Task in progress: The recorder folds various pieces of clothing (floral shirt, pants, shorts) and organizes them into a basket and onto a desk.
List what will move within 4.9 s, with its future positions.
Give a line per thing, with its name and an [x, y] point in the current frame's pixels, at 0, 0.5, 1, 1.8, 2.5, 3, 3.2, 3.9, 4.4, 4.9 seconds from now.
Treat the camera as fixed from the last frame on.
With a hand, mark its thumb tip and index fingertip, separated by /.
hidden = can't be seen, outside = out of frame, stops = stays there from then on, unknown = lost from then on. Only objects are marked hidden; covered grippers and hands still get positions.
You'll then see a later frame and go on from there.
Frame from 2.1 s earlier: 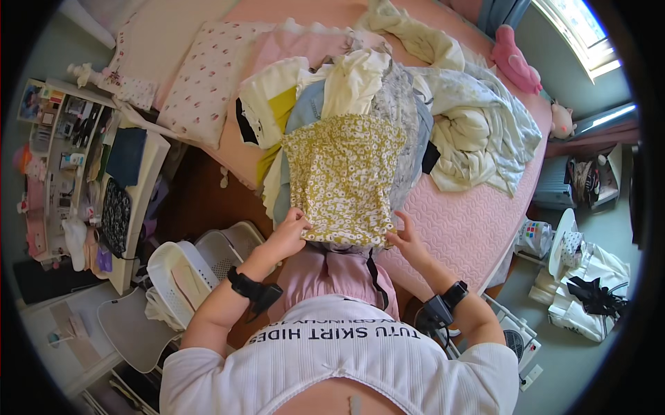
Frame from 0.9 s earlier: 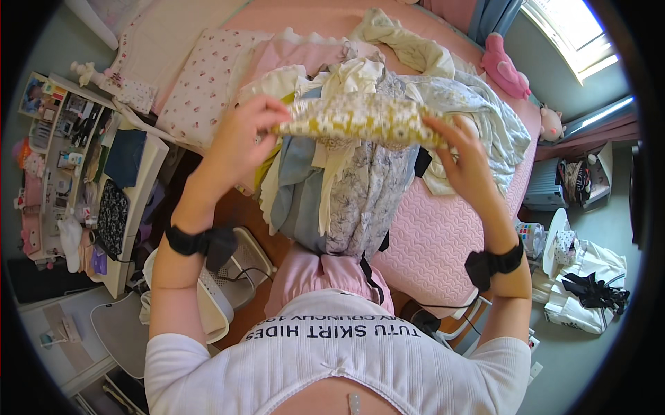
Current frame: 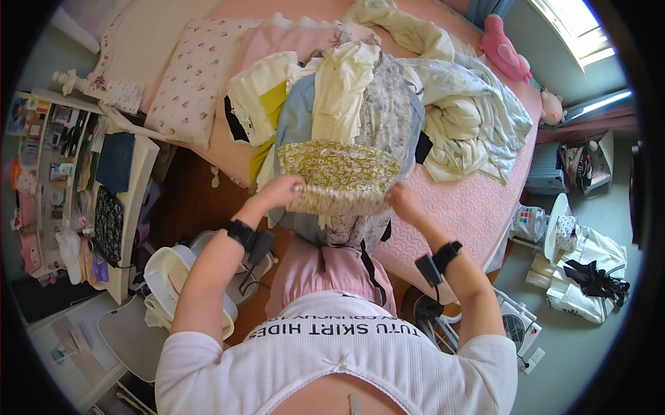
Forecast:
yellow floral garment: [340, 176] [334, 178] [336, 176] [279, 173] [144, 240] [88, 229] [114, 220] [112, 223] stops
left hand: [301, 194]/[303, 187] [293, 193]/[292, 195] [300, 190]/[301, 187] [244, 202]/[254, 186] [139, 266]/[139, 256] [93, 259]/[93, 254] [115, 251]/[116, 253] [114, 245]/[109, 250] [107, 239]/[104, 243] [103, 240]/[97, 241]
right hand: [388, 198]/[389, 197] [371, 207]/[371, 215] [369, 194]/[364, 191] [312, 174]/[300, 164] [148, 208]/[149, 208] [94, 209]/[93, 203] [124, 203]/[122, 192] [118, 201]/[119, 191] [115, 188]/[109, 174] [117, 186]/[111, 177]

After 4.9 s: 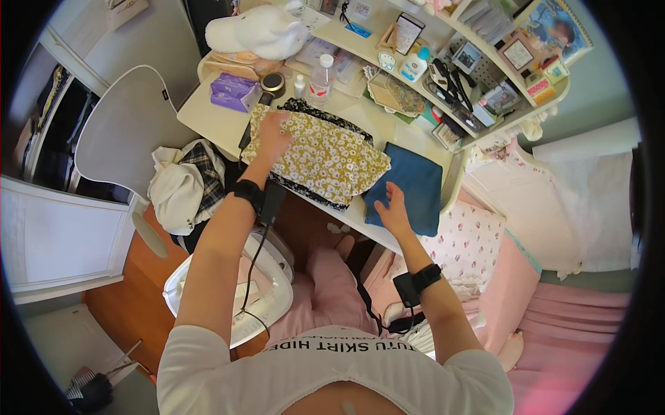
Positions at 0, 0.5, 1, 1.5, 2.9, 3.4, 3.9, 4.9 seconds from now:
yellow floral garment: [320, 156] [302, 154] [314, 152] [292, 149] [301, 159] [309, 165] [315, 154] [316, 160]
left hand: [290, 134]/[289, 118] [354, 160]/[350, 142] [304, 176]/[300, 165] [315, 183]/[311, 172] [258, 167]/[252, 167] [265, 169]/[259, 167] [275, 153]/[271, 140] [322, 255]/[331, 230]
right hand: [377, 201]/[390, 182] [373, 171]/[377, 152] [369, 159]/[365, 148] [331, 133]/[331, 128] [343, 152]/[347, 146] [354, 167]/[361, 161] [368, 151]/[372, 136] [344, 262]/[349, 247]

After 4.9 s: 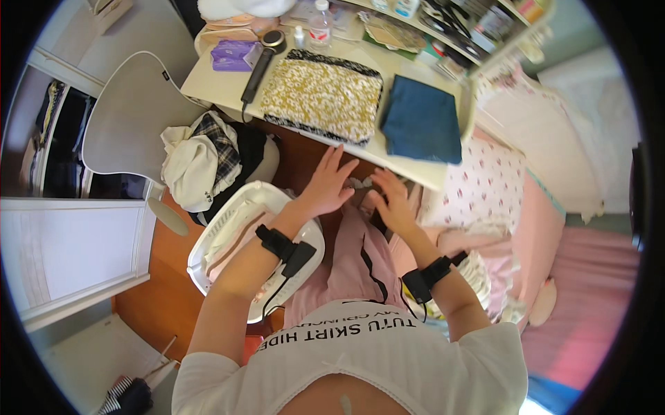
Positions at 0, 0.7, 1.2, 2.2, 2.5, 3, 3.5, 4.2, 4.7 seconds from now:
cream long-sleeved top: hidden [454, 355] [453, 345] [425, 379] [421, 371] [435, 370] [416, 362] [235, 380] [192, 374]
left hand: [349, 191]/[355, 162] [382, 326]/[402, 318] [394, 346]/[407, 340] [407, 374]/[420, 365] [405, 366]/[420, 354] [420, 350]/[431, 338] [294, 355]/[324, 325] [223, 343]/[212, 311] [132, 325]/[141, 322]
right hand: [373, 195]/[376, 178] [397, 332]/[409, 331] [432, 349]/[431, 350] [424, 369]/[417, 358] [427, 356]/[425, 344] [462, 365]/[465, 353] [496, 358]/[494, 346] [239, 373]/[242, 375] [258, 311]/[248, 308]

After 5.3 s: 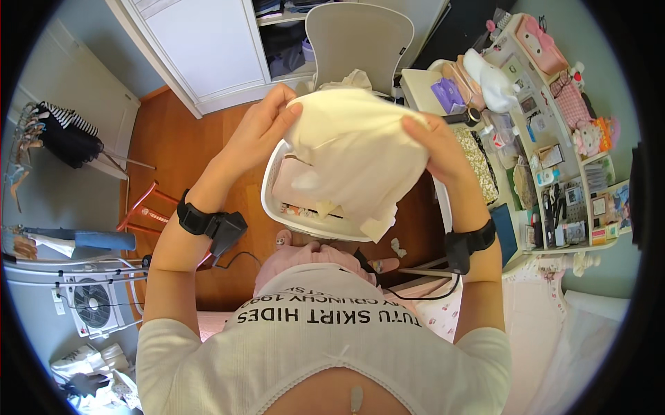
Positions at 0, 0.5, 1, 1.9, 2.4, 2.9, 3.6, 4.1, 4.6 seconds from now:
cream long-sleeved top: [353, 150] [365, 125] [378, 123] [359, 54] [326, 186] [330, 161] [353, 95] [313, 65] [301, 95]
left hand: [298, 108]/[293, 113] [342, 126]/[346, 93] [279, 97]/[299, 91] [262, 15]/[264, 20] [276, 226]/[271, 232] [288, 176]/[294, 178] [322, 98]/[342, 71] [314, 38]/[330, 18] [311, 65]/[320, 52]
right hand: [402, 119]/[385, 127] [388, 65]/[354, 60] [490, 61]/[465, 48] [502, 65]/[491, 57] [369, 235]/[369, 239] [376, 182]/[371, 180] [371, 91]/[358, 85] [358, 34]/[386, 1] [361, 25]/[367, 29]

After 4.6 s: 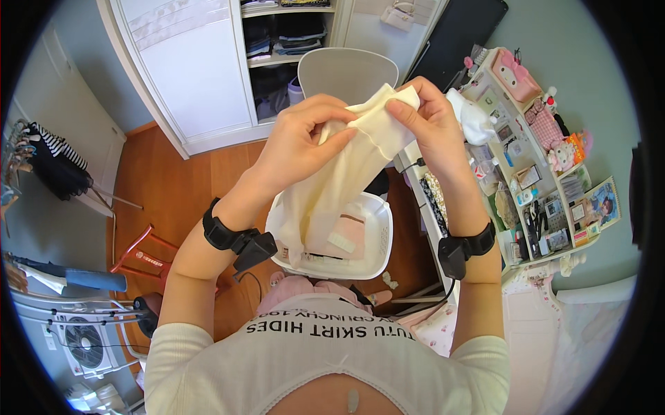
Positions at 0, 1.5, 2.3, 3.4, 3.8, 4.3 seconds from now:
cream long-sleeved top: [338, 161] [398, 162] [390, 146] [370, 153] [334, 184] [367, 161]
left hand: [344, 132]/[352, 120] [375, 147]/[382, 130] [352, 133]/[355, 120] [344, 126]/[349, 120] [370, 112]/[374, 107] [332, 168]/[338, 158]
right hand: [393, 102]/[396, 104] [424, 88]/[430, 65] [425, 82]/[431, 70] [439, 106]/[438, 95] [385, 110]/[370, 118] [379, 103]/[379, 110]

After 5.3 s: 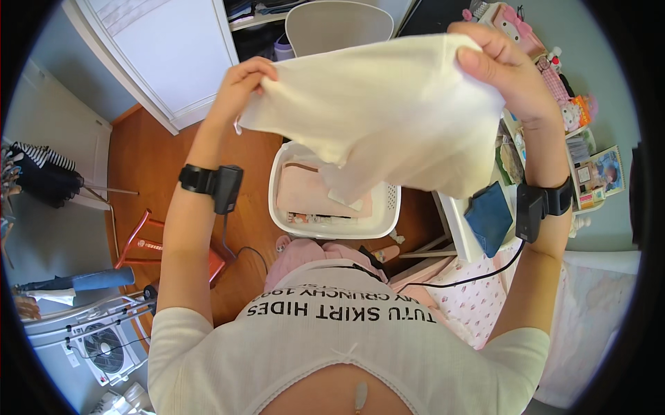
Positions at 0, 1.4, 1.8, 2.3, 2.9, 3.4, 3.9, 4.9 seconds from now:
cream long-sleeved top: [379, 114] [384, 136] [387, 128] [378, 101] [329, 191] [319, 186] [317, 191] [315, 193]
left hand: [263, 75]/[271, 77] [323, 122]/[326, 103] [305, 113]/[307, 102] [326, 80]/[333, 77] [294, 218]/[309, 221] [324, 254]/[327, 245] [321, 254]/[326, 254] [297, 230]/[291, 223]
right hand: [461, 56]/[436, 52] [450, 83]/[446, 86] [463, 80]/[460, 73] [443, 25]/[447, 29] [359, 246]/[358, 237] [322, 238]/[319, 231] [358, 228]/[348, 220] [331, 230]/[339, 227]

